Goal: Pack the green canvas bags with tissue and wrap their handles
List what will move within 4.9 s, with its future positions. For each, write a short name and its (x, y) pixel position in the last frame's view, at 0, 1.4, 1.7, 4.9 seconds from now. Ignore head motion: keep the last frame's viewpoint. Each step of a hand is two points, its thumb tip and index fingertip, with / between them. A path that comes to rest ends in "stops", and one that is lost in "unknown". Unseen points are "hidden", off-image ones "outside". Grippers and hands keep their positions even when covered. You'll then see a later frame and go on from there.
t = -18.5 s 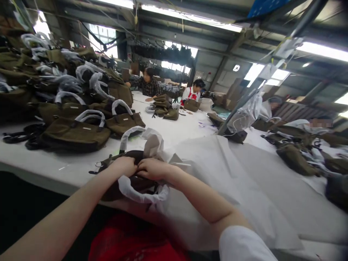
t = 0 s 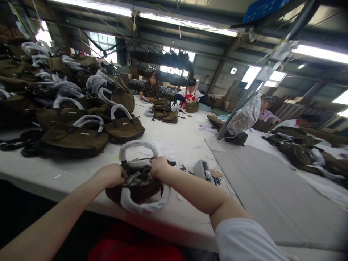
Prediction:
olive green canvas bag with white-wrapped handles: (136, 186) (142, 185) (141, 181) (110, 192)
large sheet of grey tissue paper: (137, 174) (143, 178) (149, 175) (128, 178)
left hand: (124, 181)/(122, 181) (127, 197)/(140, 182) (138, 200)/(139, 193) (125, 177)/(115, 173)
right hand: (150, 171)/(151, 170) (149, 176)/(149, 174) (161, 173)/(160, 175) (130, 186)/(137, 185)

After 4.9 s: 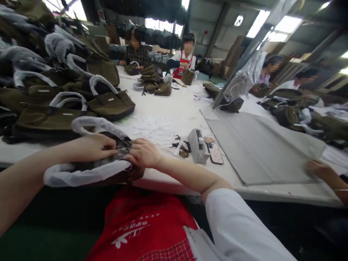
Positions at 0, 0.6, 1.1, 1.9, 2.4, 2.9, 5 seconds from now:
olive green canvas bag with white-wrapped handles: (103, 163) (119, 166) (141, 159) (143, 162) (150, 160) (136, 160) hidden
large sheet of grey tissue paper: (120, 150) (129, 145) (138, 141) hidden hidden hidden hidden
right hand: (123, 156)/(131, 156) (125, 142)/(137, 145) (169, 134)/(169, 131) (174, 138)/(169, 142) (181, 134)/(177, 135) (178, 134)/(175, 136) unknown

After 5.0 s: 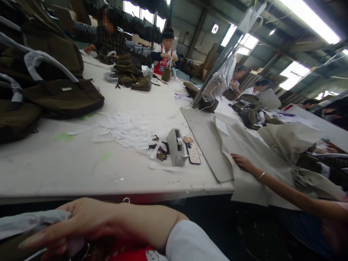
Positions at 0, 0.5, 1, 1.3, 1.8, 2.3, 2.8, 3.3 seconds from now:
olive green canvas bag with white-wrapped handles: hidden hidden hidden (54, 243) (35, 258) outside outside outside
small white wrapping strip: (166, 168) (162, 167) (174, 177) (139, 195) (79, 200) (96, 194) (87, 191) (87, 201)

